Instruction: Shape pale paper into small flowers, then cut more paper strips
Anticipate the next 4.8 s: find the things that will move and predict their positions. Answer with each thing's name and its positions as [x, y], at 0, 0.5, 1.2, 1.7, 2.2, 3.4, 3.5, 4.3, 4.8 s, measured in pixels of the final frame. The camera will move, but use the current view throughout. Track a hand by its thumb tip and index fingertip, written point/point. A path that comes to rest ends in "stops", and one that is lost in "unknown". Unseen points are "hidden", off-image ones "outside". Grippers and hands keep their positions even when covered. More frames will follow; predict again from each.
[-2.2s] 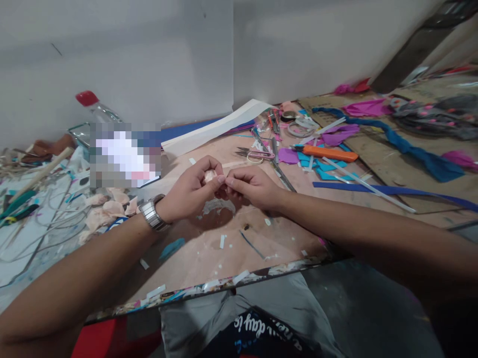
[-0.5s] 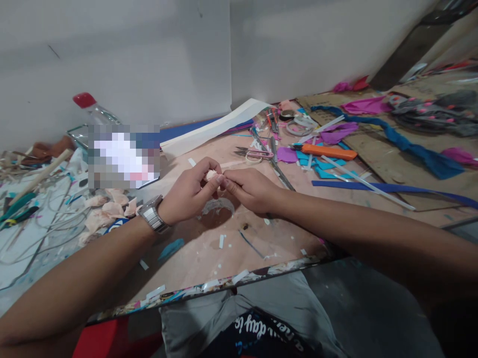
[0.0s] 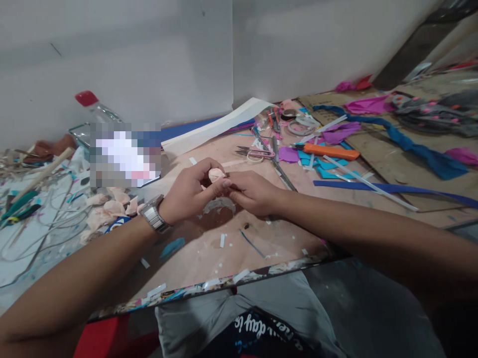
small pale paper flower: [216, 175] [219, 166] [227, 174] [222, 175] [221, 181] [214, 174] [214, 173] [219, 166] [242, 178]
left hand: [231, 183]/[224, 177] [234, 180]/[225, 176] [224, 193]/[219, 195] [224, 193]/[215, 189] [222, 191]/[217, 181] [226, 181]/[222, 171] [227, 181]/[222, 169] [229, 178]/[223, 174] [219, 176]/[220, 172]
right hand: [223, 190]/[219, 197] [222, 185]/[223, 194] [240, 173]/[227, 159] [238, 178]/[216, 167] [229, 181]/[220, 181] [223, 178]/[220, 175] [223, 177]/[221, 174] [222, 176]/[226, 174] [221, 180]/[224, 178]

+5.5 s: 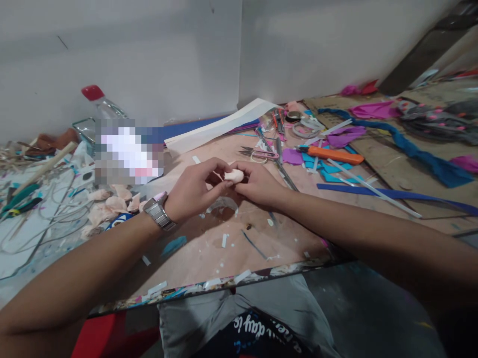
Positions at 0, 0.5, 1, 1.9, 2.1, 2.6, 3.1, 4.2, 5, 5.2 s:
small pale paper flower: [234, 176] [234, 172] [235, 167] [213, 149] [140, 167] [103, 210] [95, 214] stops
long pale crepe paper sheet: [224, 125] [224, 125] [224, 125] [224, 125] [224, 125] [224, 125] [222, 126] [240, 189] [230, 208] [235, 212]
left hand: [233, 184]/[231, 174] [228, 177]/[225, 174] [237, 176]/[231, 171] [211, 154]/[208, 158] [141, 173]/[142, 180] [100, 212]/[98, 214] [73, 236]/[66, 219] [222, 161]/[219, 165] [211, 185]/[208, 176] [211, 182]/[201, 171]
right hand: [233, 188]/[226, 180] [227, 183]/[223, 169] [234, 177]/[231, 171] [231, 171]/[234, 155] [231, 169]/[231, 157] [229, 175]/[227, 167] [228, 142]/[222, 142] [248, 158]/[244, 174] [227, 176]/[224, 167] [226, 186]/[224, 177]

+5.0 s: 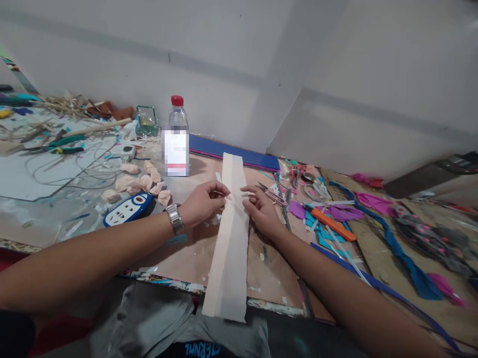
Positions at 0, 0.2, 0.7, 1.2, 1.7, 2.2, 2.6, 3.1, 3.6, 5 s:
long pale crepe paper sheet: [231, 229] [234, 234] [239, 243] [244, 243] [233, 241] [236, 233] [236, 231] [241, 229] [238, 227] [240, 223]
left hand: [226, 203]/[227, 194] [227, 200]/[222, 188] [241, 218]/[237, 197] [234, 205]/[235, 195] [239, 200]/[231, 202] [233, 191]/[223, 198] [230, 191]/[221, 195] [238, 197]/[235, 191] [227, 210]/[235, 182] [225, 198]/[227, 176]
right hand: [241, 201]/[241, 193] [238, 209]/[238, 201] [241, 224]/[238, 195] [245, 221]/[245, 192] [245, 213]/[244, 194] [258, 201]/[253, 194] [264, 196]/[262, 193] [253, 207]/[258, 190] [251, 217]/[250, 188] [256, 214]/[255, 186]

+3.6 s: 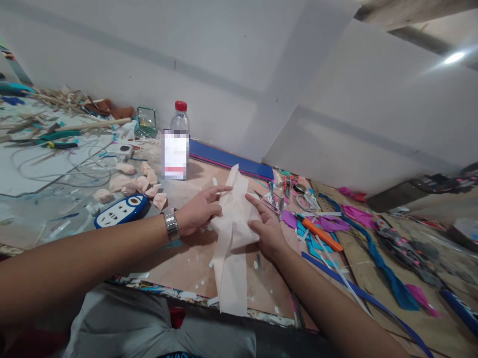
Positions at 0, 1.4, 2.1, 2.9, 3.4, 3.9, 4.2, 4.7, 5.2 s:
long pale crepe paper sheet: [233, 234] [236, 229] [236, 228] [234, 227] [234, 230] [235, 234] [234, 231] [234, 229] [237, 224]
left hand: [223, 215]/[232, 188] [222, 204]/[224, 182] unknown
right hand: [246, 223]/[245, 196] [250, 221]/[251, 193] [252, 222]/[253, 193] [250, 229]/[246, 199] [246, 231]/[240, 208] unknown

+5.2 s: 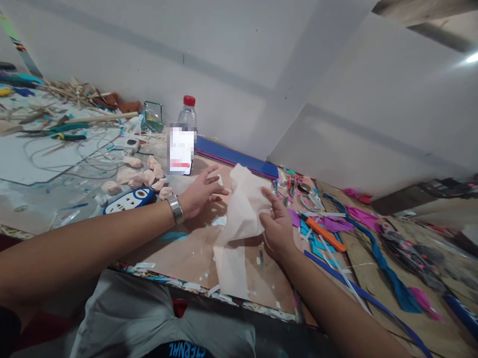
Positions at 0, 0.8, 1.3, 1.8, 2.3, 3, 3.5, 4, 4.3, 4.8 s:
long pale crepe paper sheet: [240, 221] [232, 218] [229, 218] [235, 214] [241, 219] [240, 220] [234, 233] [249, 200] [250, 188] [242, 200]
left hand: [226, 187]/[219, 167] [230, 187]/[229, 188] [235, 189]/[226, 175] [234, 199]/[221, 167] [233, 195]/[229, 173] [237, 231]/[249, 189] [228, 253]/[254, 210] [240, 222]/[252, 188] [234, 216]/[241, 188] [235, 220]/[237, 192]
right hand: [256, 214]/[261, 188] [251, 206]/[260, 191] [249, 210]/[259, 192] [257, 202]/[267, 192] [261, 206]/[269, 199] [263, 201]/[264, 194] [260, 198]/[256, 191] [249, 161]/[255, 135] [257, 156]/[265, 138] [251, 168]/[255, 161]

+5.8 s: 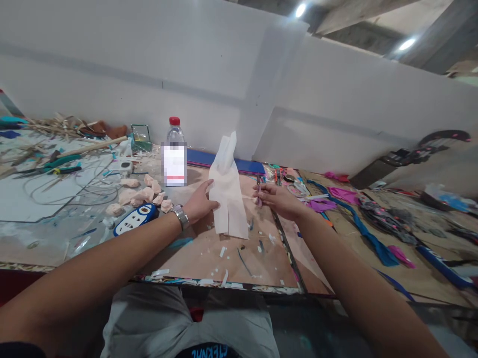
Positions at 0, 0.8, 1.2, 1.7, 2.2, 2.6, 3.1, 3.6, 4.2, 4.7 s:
long pale crepe paper sheet: [228, 191] [235, 188] [235, 188] [236, 211] [245, 198] [228, 212] [241, 222] [231, 201] [232, 214] [240, 220]
pink thread snips: [259, 192] [231, 253] [237, 242] [251, 205] [266, 185] [276, 220] [263, 169] [257, 144] [239, 158] [231, 161]
left hand: [223, 206]/[215, 180] [228, 200]/[223, 177] [226, 199]/[222, 174] [236, 213]/[233, 189] [226, 183]/[235, 199] [207, 165]/[230, 180] [233, 211]/[237, 186] [231, 196]/[223, 170] [224, 209]/[226, 178] [223, 214]/[229, 194]
right hand: [255, 193]/[253, 192] [230, 245]/[219, 250] [244, 233]/[221, 254] [249, 208]/[241, 182] [238, 186]/[243, 183] [250, 225]/[247, 222] unknown

